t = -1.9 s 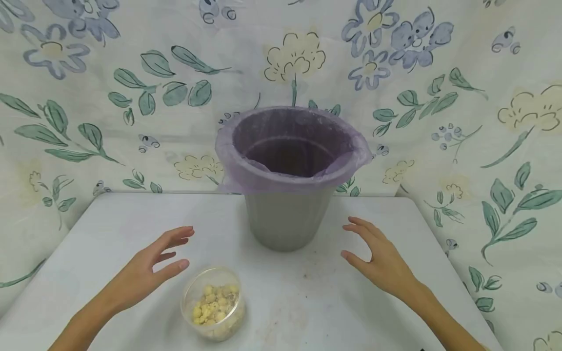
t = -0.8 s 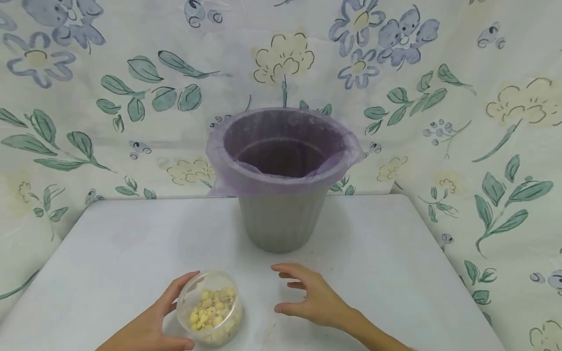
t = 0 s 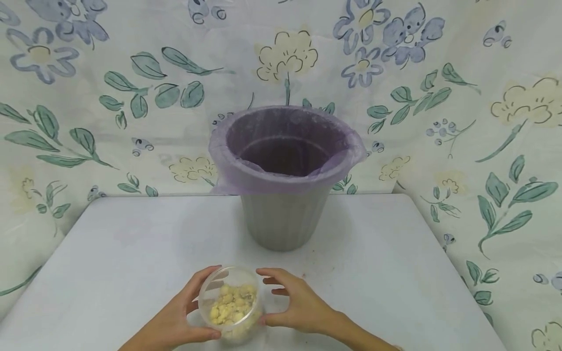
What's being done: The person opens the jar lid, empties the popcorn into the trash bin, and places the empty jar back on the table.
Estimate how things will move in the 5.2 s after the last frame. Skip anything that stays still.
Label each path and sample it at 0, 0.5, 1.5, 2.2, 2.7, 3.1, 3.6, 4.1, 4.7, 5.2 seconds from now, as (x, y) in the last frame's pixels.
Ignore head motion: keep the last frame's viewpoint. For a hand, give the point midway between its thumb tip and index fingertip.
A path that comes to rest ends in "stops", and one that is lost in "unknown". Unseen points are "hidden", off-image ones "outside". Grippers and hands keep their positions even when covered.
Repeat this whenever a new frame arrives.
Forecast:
clear plastic jar: (232, 306) (252, 290) (297, 267) (305, 272) (310, 269) (316, 261) (313, 279) (320, 259) (317, 272) (319, 262)
clear round jar lid: (228, 295) (251, 282) (301, 250) (309, 252) (314, 251) (320, 246) (318, 263) (323, 245) (322, 255) (324, 247)
yellow popcorn: (234, 307) (252, 293) (297, 269) (304, 274) (308, 273) (315, 265) (311, 283) (320, 262) (315, 276) (318, 266)
left hand: (210, 292) (231, 283) (274, 249) (294, 247) (298, 245) (295, 238) (297, 250) (303, 239) stops
right hand: (244, 292) (254, 283) (285, 256) (293, 258) (296, 252) (301, 251) (300, 268) (304, 251) (303, 260) (305, 253)

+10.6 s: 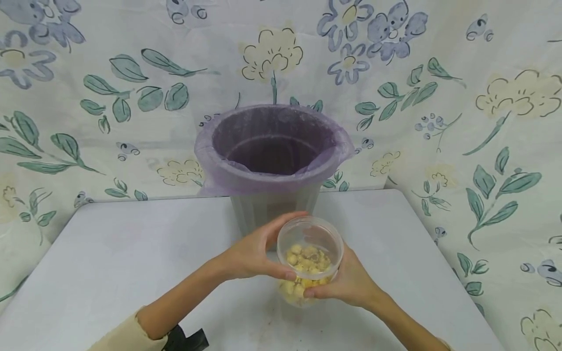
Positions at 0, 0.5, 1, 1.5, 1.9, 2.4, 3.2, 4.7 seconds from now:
clear plastic jar: (306, 264) (309, 258) (314, 258) (329, 250) (338, 243) (345, 237) (357, 229) (384, 189)
clear round jar lid: (310, 248) (311, 242) (298, 232) (255, 235) (233, 253) (226, 293) (220, 297) (216, 297)
yellow popcorn: (306, 269) (308, 263) (312, 263) (327, 255) (336, 249) (342, 244) (354, 236) (381, 196)
left hand: (289, 240) (290, 236) (278, 230) (236, 233) (216, 251) (211, 281) (201, 295) (186, 171)
right hand: (292, 256) (294, 251) (299, 250) (313, 244) (323, 239) (330, 233) (341, 225) (368, 186)

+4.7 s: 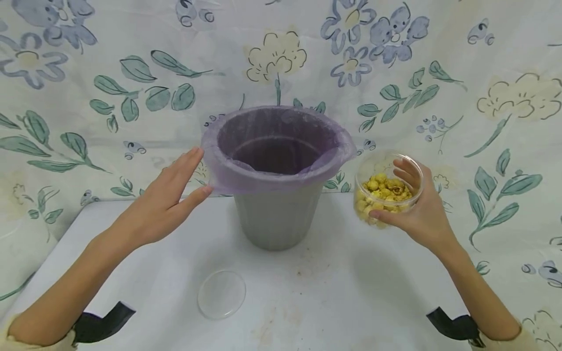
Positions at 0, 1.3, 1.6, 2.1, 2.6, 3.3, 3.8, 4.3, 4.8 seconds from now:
clear plastic jar: (386, 189) (374, 119) (366, 107) (352, 111) (348, 114) (344, 114) (342, 112) (339, 110) (338, 109)
yellow popcorn: (383, 196) (379, 126) (372, 116) (361, 117) (356, 123) (338, 131) (334, 128) (333, 130) (323, 134)
left hand: (193, 170) (229, 128) (230, 131) stops
right hand: (370, 186) (358, 119) (353, 111) (339, 114) (332, 117) (327, 116) (324, 114) (319, 113) (314, 111)

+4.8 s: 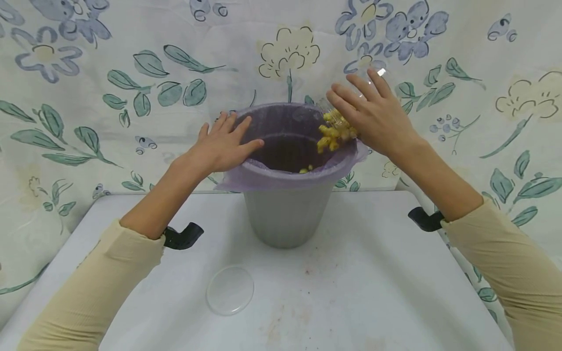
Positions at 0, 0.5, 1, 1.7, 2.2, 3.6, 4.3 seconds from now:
clear plastic jar: (352, 106) (351, 107) (349, 108) (389, 118) (411, 160) (382, 259) hidden
right hand: (327, 108) (327, 113) (326, 117) (373, 114) (395, 153) (372, 252) unknown

